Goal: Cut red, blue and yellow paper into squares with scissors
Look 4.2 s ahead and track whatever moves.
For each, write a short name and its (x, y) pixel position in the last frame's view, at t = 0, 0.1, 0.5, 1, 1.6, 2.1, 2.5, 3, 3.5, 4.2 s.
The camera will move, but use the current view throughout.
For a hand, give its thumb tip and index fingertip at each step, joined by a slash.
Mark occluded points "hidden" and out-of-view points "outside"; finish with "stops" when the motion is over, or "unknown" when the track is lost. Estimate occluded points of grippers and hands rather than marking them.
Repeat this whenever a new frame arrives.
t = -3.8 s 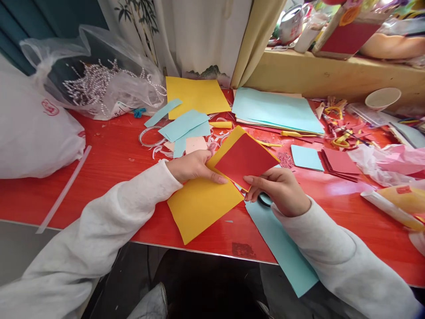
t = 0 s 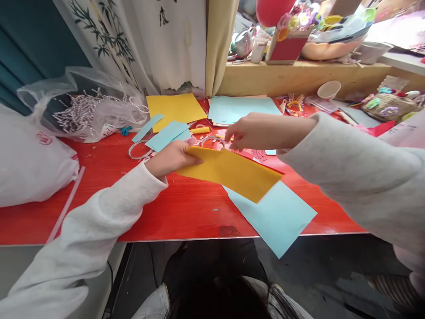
black-handled scissors: (244, 185) (244, 185) (248, 180) (255, 181) (290, 176) (226, 181) stops
yellow paper, square piece: (229, 171) (216, 159) (200, 157) (200, 160) (206, 141) (198, 151) (198, 153) (199, 155) stops
left hand: (205, 161)/(206, 159) (202, 155)/(201, 152) (189, 151)/(186, 140) (186, 157)/(181, 149) (188, 144)/(194, 135) (196, 148)/(193, 138) (197, 151)/(195, 143) (198, 154)/(196, 147) (200, 155)/(199, 147) (201, 156)/(201, 149)

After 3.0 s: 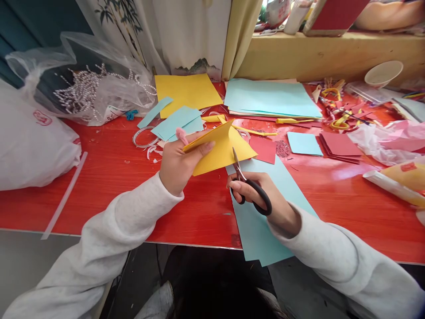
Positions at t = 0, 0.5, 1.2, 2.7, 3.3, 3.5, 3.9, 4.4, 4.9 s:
yellow paper, square piece: (213, 149) (214, 150) (215, 152) (221, 161) (222, 163) (221, 161) stops
left hand: (213, 147)/(211, 137) (215, 149)/(215, 138) (217, 150)/(216, 141) (225, 158)/(221, 157) (227, 160)/(226, 150) stops
right hand: (227, 182)/(241, 197) (229, 181)/(234, 193) (226, 180)/(245, 196) (233, 174)/(245, 197) (233, 175)/(247, 197) (232, 175)/(246, 196) (230, 175)/(243, 195) (231, 173)/(245, 195) (235, 172)/(245, 194)

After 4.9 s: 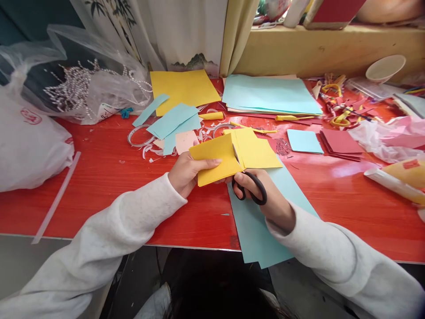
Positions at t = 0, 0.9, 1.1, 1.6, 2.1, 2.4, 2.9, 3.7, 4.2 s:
black-handled scissors: (246, 180) (247, 177) (244, 179) (241, 202) (224, 201) stops
yellow paper, square piece: (215, 160) (217, 161) (207, 152) (192, 148) (196, 152) (196, 156) (193, 159) (157, 179) (131, 194)
yellow paper offcut sheets: (258, 151) (258, 151) (258, 151) (258, 151) (258, 151) (258, 151) (258, 151) (258, 151) (242, 156)
left hand: (224, 160)/(224, 151) (225, 162)/(224, 153) (216, 153)/(214, 141) (198, 152)/(201, 137) (198, 158)/(202, 143) (201, 162)/(205, 147) (202, 163)/(205, 151) unknown
right hand: (233, 172)/(244, 195) (241, 168)/(243, 196) (242, 170)/(240, 198) (225, 225)/(222, 201) (230, 178)/(225, 163) (216, 161)/(207, 151) (221, 163)/(208, 145) (228, 154)/(235, 134) (269, 156)/(278, 144)

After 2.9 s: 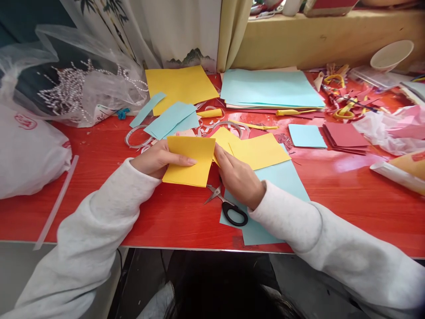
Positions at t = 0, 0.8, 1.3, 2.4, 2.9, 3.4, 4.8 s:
yellow paper, square piece: (189, 161) (152, 184) (126, 200) (126, 200) (126, 200) (126, 200) (154, 177)
yellow paper offcut sheets: (252, 150) (252, 150) (242, 154) (228, 155) (239, 134) hidden (89, 171)
right hand: (221, 162)/(207, 144) (227, 153)/(234, 132) (270, 153)/(279, 140) (244, 144)/(250, 142) (260, 129)/(274, 119) (267, 131)/(279, 106) (191, 173)/(190, 157)

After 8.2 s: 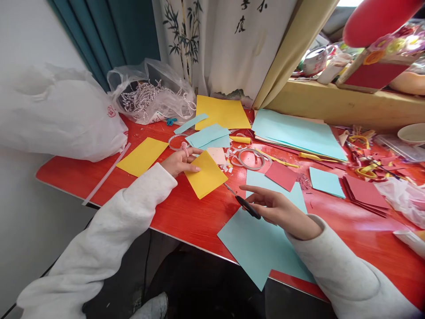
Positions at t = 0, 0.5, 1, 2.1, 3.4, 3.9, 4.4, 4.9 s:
black-handled scissors: (244, 203) (263, 177) (285, 184) (296, 178) hidden hidden (382, 253) outside
yellow paper, square piece: (205, 174) (210, 166) (249, 171) (252, 168) (223, 152) (173, 155) (135, 157) (135, 157)
smaller light blue paper sheet: (250, 243) (250, 243) (250, 243) (250, 243) (250, 243) (250, 243) (250, 243) (268, 244)
left hand: (201, 170)/(204, 154) (208, 162)/(203, 148) (243, 170)/(235, 161) (250, 176)/(243, 170) (222, 162)/(216, 151) unknown
right hand: (246, 205)/(237, 189) (262, 185)/(254, 184) (265, 183)/(271, 166) (271, 177)/(278, 170) unknown

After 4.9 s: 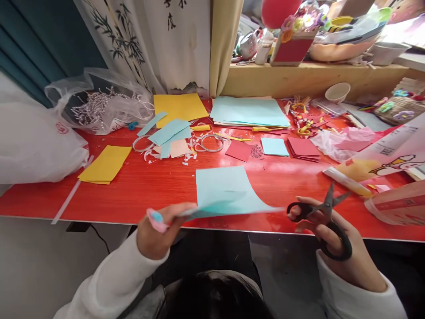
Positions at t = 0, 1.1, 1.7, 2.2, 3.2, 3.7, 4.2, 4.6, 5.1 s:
red paper square: (239, 150) (236, 144) (253, 110) (239, 232) (246, 195) (240, 198) (238, 198) (231, 204) (227, 195)
black-handled scissors: (323, 221) (301, 192) (303, 187) stops
smaller light blue paper sheet: (229, 207) (231, 224) (229, 225) (213, 232) (219, 220) (216, 220) (212, 221) (204, 224) (206, 219)
left hand: (188, 214)/(196, 205) (239, 150)/(239, 141) (247, 116)/(246, 117) (238, 215)/(237, 216) (240, 189)/(235, 189) (231, 188)/(228, 189) (230, 190)/(228, 191) (225, 197)/(224, 196) (226, 194)/(213, 190)
right hand: (316, 222)/(300, 200) (300, 196)/(309, 184) (256, 249)/(255, 271) (257, 235)/(246, 251) (258, 193)/(250, 193) (251, 195)/(244, 192) (253, 191)/(247, 184) (238, 190)/(239, 197) (232, 182)/(231, 182)

